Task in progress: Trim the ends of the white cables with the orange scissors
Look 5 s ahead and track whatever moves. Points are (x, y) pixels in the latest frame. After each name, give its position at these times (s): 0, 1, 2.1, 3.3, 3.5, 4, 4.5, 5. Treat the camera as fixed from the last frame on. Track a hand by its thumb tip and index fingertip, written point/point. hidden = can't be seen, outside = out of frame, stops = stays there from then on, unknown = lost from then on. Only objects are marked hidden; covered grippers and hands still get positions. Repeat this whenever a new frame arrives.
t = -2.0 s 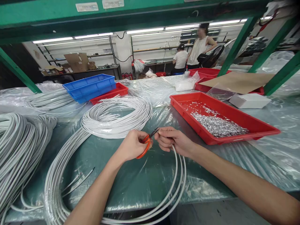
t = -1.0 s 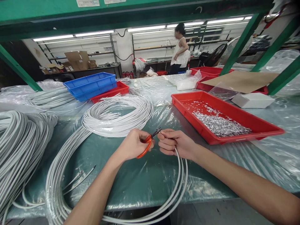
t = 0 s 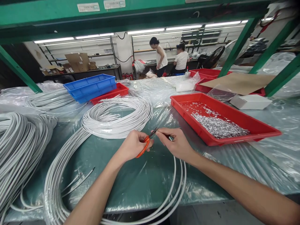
orange-handled scissors: (148, 141) (147, 139) (144, 134) (141, 132) (144, 133) (140, 134) (145, 136) (148, 139)
left hand: (153, 144)/(149, 150) (151, 142)/(142, 146) (156, 135)/(153, 135) (152, 130)/(152, 132) (155, 133)/(153, 134) (152, 132)/(149, 140) (145, 137)/(139, 140) (150, 139)/(142, 144)
right hand: (156, 132)/(161, 143) (156, 131)/(156, 138) (153, 134)/(155, 140) (153, 132)/(154, 137) (153, 133)/(154, 142) (152, 136)/(153, 144) (159, 126)/(158, 133) (158, 127)/(157, 133)

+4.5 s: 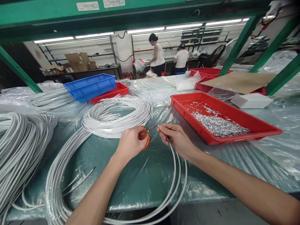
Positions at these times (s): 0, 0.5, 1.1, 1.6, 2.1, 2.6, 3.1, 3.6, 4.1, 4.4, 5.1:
left hand: (145, 136)/(139, 139) (150, 139)/(142, 144) (153, 140)/(145, 146) (154, 141)/(147, 148) (155, 141)/(149, 148) (156, 140)/(150, 148) (152, 134)/(147, 142) (157, 133)/(154, 136) (154, 137)/(152, 137) (150, 139)/(150, 139) (150, 138)/(151, 138)
right hand: (159, 126)/(158, 132) (158, 127)/(157, 132) (157, 129)/(157, 134) (157, 129)/(156, 134) (157, 130)/(156, 135) (158, 129)/(157, 134) (160, 123)/(159, 128) (155, 133)/(156, 140) (154, 134)/(155, 140) (153, 134)/(153, 141) (156, 130)/(155, 136)

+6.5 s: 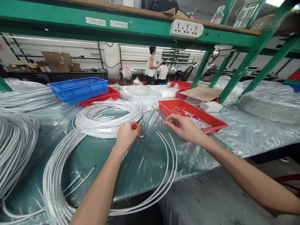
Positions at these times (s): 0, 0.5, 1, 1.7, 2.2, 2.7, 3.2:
orange-handled scissors: (138, 129) (137, 128) (136, 128) (137, 128) (137, 128) (139, 130) (154, 136)
bunch of three white cables: (168, 181) (165, 186) (169, 189) (171, 189) hidden hidden hidden
left hand: (135, 129)/(134, 132) (135, 128)/(134, 132) (134, 128)/(134, 132) (133, 129)/(134, 132) (135, 129)/(136, 132) (136, 130)/(137, 133) (157, 140)/(155, 139)
right hand: (165, 123)/(165, 124) (162, 144)/(165, 144) (162, 141)/(164, 144) (164, 140)/(163, 144) unknown

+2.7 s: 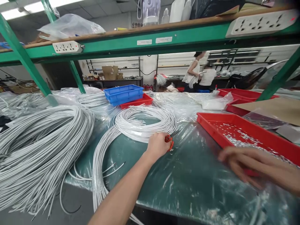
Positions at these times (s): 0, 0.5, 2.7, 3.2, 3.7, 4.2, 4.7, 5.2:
orange-handled scissors: (170, 142) (188, 154) (199, 156) (200, 153) (202, 149) (201, 149) (210, 138) (204, 137)
thick curved bundle of white cables: (99, 170) (99, 170) hidden hidden (87, 92) (115, 120) (146, 173) (151, 181)
left hand: (167, 141)/(167, 145) (192, 160)/(188, 159) unknown
right hand: (214, 154)/(210, 165) (188, 150)/(178, 145) (200, 144)/(188, 147) (202, 141)/(190, 144) (206, 139)/(191, 142) (202, 137)/(195, 141) (212, 130)/(204, 133) unknown

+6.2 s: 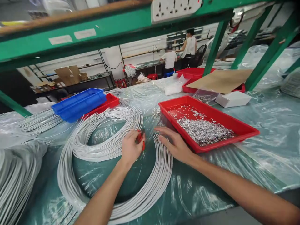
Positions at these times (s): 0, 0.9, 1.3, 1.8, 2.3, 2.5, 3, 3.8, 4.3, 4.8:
orange-handled scissors: (142, 139) (134, 147) (135, 141) (136, 143) (141, 145) (145, 149) (147, 157) (149, 149) (145, 147) (137, 139)
single white cable: hidden hidden hidden hidden hidden hidden (170, 170) (172, 174) (160, 170) (158, 172)
left hand: (142, 135)/(142, 137) (138, 140)/(140, 139) (142, 137)/(142, 137) (143, 139)/(143, 138) (145, 141)/(147, 143) (147, 145)/(149, 148) (155, 151)/(155, 154) (149, 147)/(150, 152) (142, 147)/(144, 148) (138, 140)/(140, 136)
right hand: (159, 135)/(153, 129) (163, 139)/(157, 137) (160, 137)/(158, 141) (155, 146)/(167, 147) (160, 143)/(174, 147) (166, 148)/(179, 152) (175, 158)/(171, 157) (180, 171)/(180, 165) (154, 158)/(159, 154) (147, 149)/(147, 151)

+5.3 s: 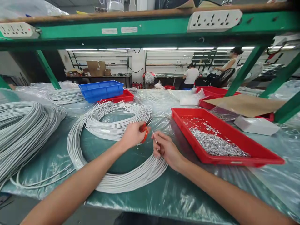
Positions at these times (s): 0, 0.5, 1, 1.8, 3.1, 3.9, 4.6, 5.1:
orange-handled scissors: (145, 132) (141, 144) (143, 152) (143, 152) (143, 154) stops
single white cable: (156, 159) (160, 162) (160, 162) (160, 163) (163, 164) (162, 168) (160, 169) (161, 166)
left hand: (150, 128)/(146, 134) (150, 145)/(141, 150) (151, 152)/(139, 154) (152, 153)/(138, 155) (153, 157)/(136, 157) (153, 155)/(140, 158) (152, 156)/(138, 158) (152, 157)/(135, 156)
right hand: (154, 133)/(155, 139) (157, 139)/(154, 146) (155, 141)/(151, 149) (154, 142)/(150, 151) (155, 144)/(159, 150) (154, 143)/(152, 150) (153, 146)/(153, 153) (153, 146)/(154, 151)

